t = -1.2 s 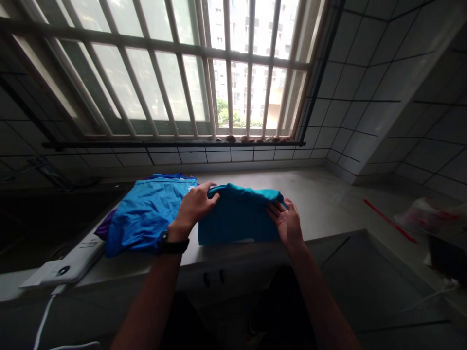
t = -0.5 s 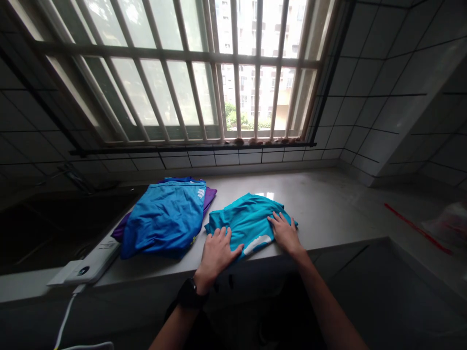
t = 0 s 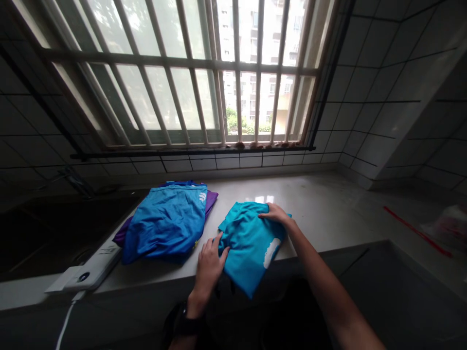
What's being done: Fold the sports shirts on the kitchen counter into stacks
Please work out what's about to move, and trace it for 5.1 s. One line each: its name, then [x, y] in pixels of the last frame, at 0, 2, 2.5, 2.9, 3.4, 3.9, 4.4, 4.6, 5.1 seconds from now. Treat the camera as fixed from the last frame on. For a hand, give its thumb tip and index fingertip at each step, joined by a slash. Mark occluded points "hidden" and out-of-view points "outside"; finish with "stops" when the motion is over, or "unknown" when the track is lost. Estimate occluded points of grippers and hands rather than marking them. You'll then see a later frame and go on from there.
teal sports shirt: [250, 243] hidden [248, 208] [301, 206] [325, 203] stops
stack of blue and purple shirts: [166, 223] hidden [251, 241] [313, 237] [332, 231] [326, 230] stops

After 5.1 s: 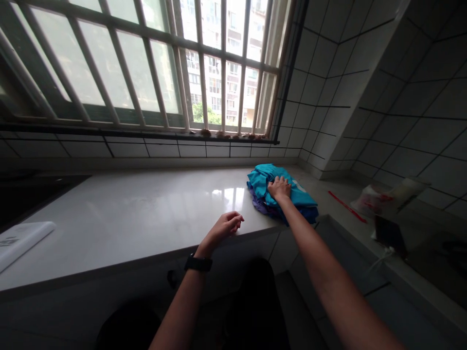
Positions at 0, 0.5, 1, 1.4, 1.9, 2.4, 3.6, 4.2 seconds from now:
teal sports shirt: [279, 187] [280, 187] [278, 182] [273, 175] [275, 172] [281, 170] [291, 168] [293, 169]
stack of blue and purple shirts: [277, 208] [277, 208] [275, 203] [274, 199] [275, 198] [275, 196] [279, 197] [279, 197]
right hand: [272, 182]/[275, 180] [272, 182]/[275, 181] [274, 191]/[275, 185] [273, 189]/[281, 181] [279, 186]/[283, 180] [280, 187]/[287, 181] [292, 182]/[293, 182] [292, 181]/[292, 179]

